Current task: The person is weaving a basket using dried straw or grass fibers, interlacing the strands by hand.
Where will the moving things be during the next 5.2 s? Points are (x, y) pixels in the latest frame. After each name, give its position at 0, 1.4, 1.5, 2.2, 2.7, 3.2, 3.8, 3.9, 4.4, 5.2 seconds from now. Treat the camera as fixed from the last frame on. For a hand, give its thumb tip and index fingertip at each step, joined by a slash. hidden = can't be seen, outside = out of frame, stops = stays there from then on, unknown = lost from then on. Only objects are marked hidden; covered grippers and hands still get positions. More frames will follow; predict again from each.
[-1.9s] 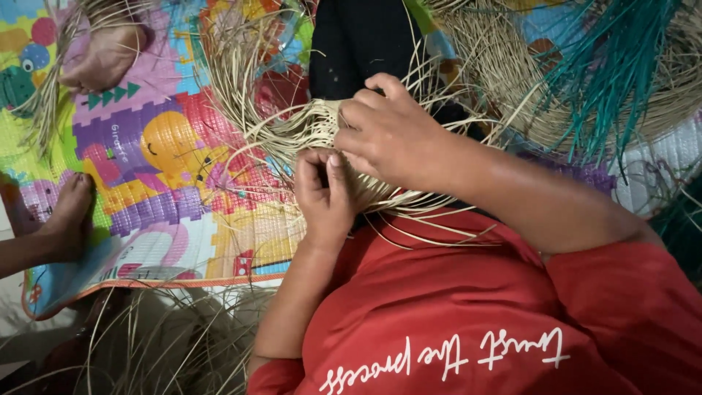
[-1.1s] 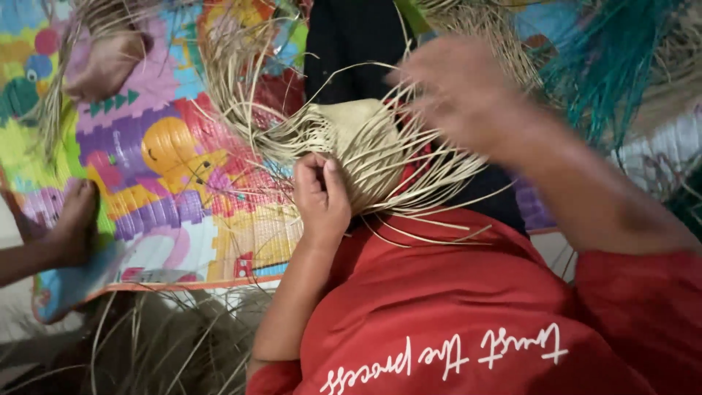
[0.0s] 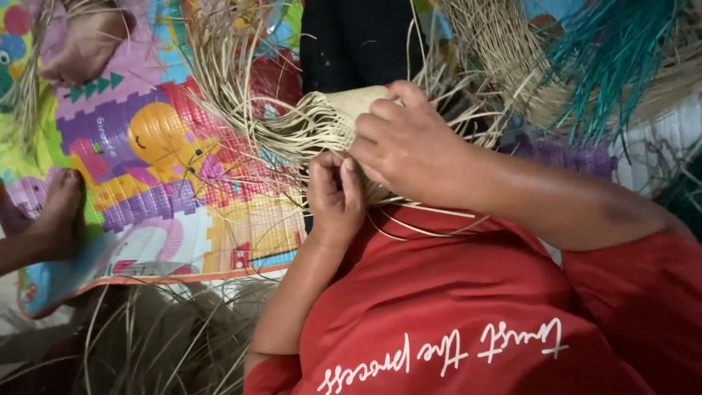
partly woven straw basket: (351, 137) (372, 134) (372, 136) (358, 136) (360, 136) (362, 135) (367, 139) (366, 139) stops
left hand: (348, 162)/(345, 162) (364, 151)/(358, 152) (366, 152)/(360, 153) (362, 155)/(343, 150) (362, 155)/(346, 134) (361, 158)/(335, 129) (361, 165)/(350, 139) (360, 165)/(352, 141) (352, 161)/(335, 140) (345, 150)/(344, 149)

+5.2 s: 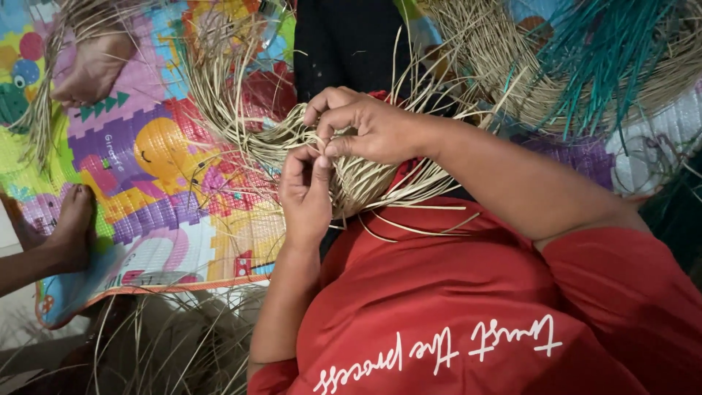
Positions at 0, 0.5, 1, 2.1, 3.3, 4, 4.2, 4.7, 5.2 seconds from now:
partly woven straw basket: (340, 148) (342, 149) (340, 149) (336, 148) (343, 150) (356, 148) (353, 149) stops
left hand: (327, 158)/(326, 158) (334, 160)/(331, 162) (331, 158)/(329, 163) (321, 159)/(321, 158) (359, 182)/(317, 156) (361, 184)/(335, 156) (356, 189)/(333, 163) (353, 177)/(348, 172) (350, 174)/(350, 170)
right hand: (325, 155)/(329, 156) (328, 153)/(332, 156) (348, 145)/(336, 142) (635, 6)/(638, 13) (356, 117)/(350, 106) (373, 123)/(366, 110) (374, 122)/(363, 111) (377, 117)/(366, 106) (351, 165)/(355, 157)

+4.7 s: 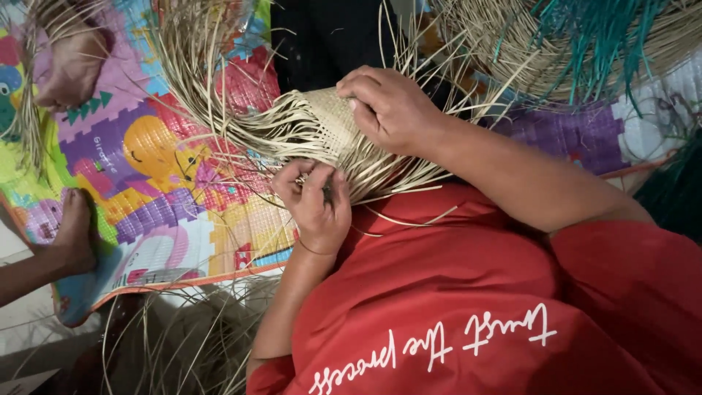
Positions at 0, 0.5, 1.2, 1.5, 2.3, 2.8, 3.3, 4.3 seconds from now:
partly woven straw basket: (338, 137) (331, 137) (324, 140) (326, 142) (329, 142) (324, 144) (329, 139) (324, 141)
left hand: (338, 168)/(331, 164) (333, 167)/(333, 162) (345, 171)/(342, 170) (344, 172)/(344, 168) (346, 173)/(349, 162) (339, 174)/(342, 165) (343, 177)/(344, 174) (325, 166)/(321, 150)
right hand: (358, 103)/(344, 92) (331, 157)/(337, 149) (333, 160)/(350, 153) (330, 160)/(348, 156) (320, 170)/(324, 151) (305, 161)/(311, 156) (329, 165)/(338, 160) (339, 156)/(323, 152)

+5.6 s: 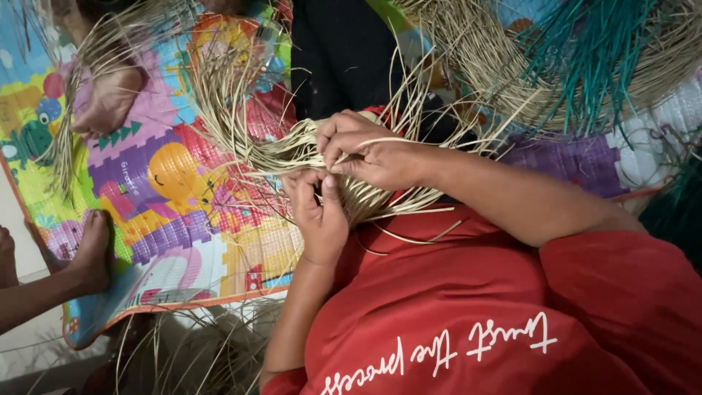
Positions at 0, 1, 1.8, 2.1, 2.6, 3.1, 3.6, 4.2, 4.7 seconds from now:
right hand: (330, 170)/(333, 171) (334, 177)/(333, 176) (337, 180)/(334, 179) (335, 171)/(327, 171) (338, 170)/(341, 163) (345, 182)/(362, 179) (419, 78)/(435, 88) (448, 47)/(450, 39) (332, 167)/(342, 157)

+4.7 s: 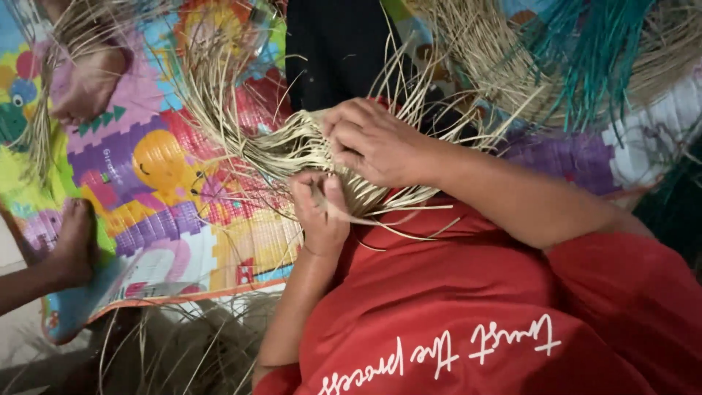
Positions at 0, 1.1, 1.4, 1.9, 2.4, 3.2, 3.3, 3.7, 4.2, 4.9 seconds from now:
left hand: (329, 178)/(323, 175) (340, 172)/(325, 163) (339, 173)/(326, 160) (343, 174)/(324, 152) (338, 167)/(322, 155) (334, 167)/(327, 163) (332, 165)/(326, 166) (334, 164)/(327, 165) (334, 161)/(337, 156) (345, 164)/(337, 157)
right hand: (335, 160)/(345, 150) (340, 159)/(351, 151) (341, 160)/(351, 153) (339, 169)/(338, 166) (325, 161)/(329, 159) (306, 100)/(274, 70) (340, 116)/(310, 111) (334, 163)/(333, 159) (341, 163)/(341, 163) (341, 155)/(338, 157)

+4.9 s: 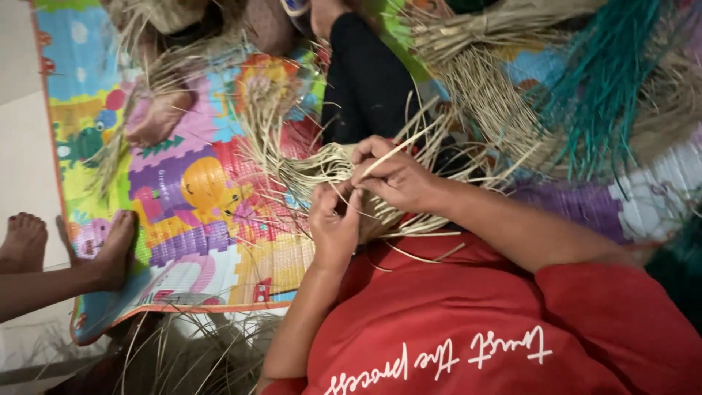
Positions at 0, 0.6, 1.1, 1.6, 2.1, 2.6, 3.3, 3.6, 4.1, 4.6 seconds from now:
left hand: (360, 192)/(353, 186) (346, 187)/(349, 190) (346, 190)/(341, 192) (349, 192)/(345, 198) (343, 202)/(341, 193) (346, 202)/(333, 180) (350, 196)/(349, 195) (352, 201)/(348, 204) (304, 182)/(297, 184) (184, 174)/(170, 175)
right hand: (358, 183)/(354, 185) (372, 172)/(378, 170) (537, 86)/(547, 87) (390, 161)/(389, 159) (364, 171)/(362, 167) (368, 170)/(365, 168) (368, 167)/(367, 166) (368, 166)/(367, 166) (367, 168)/(365, 167) (365, 171)/(364, 167)

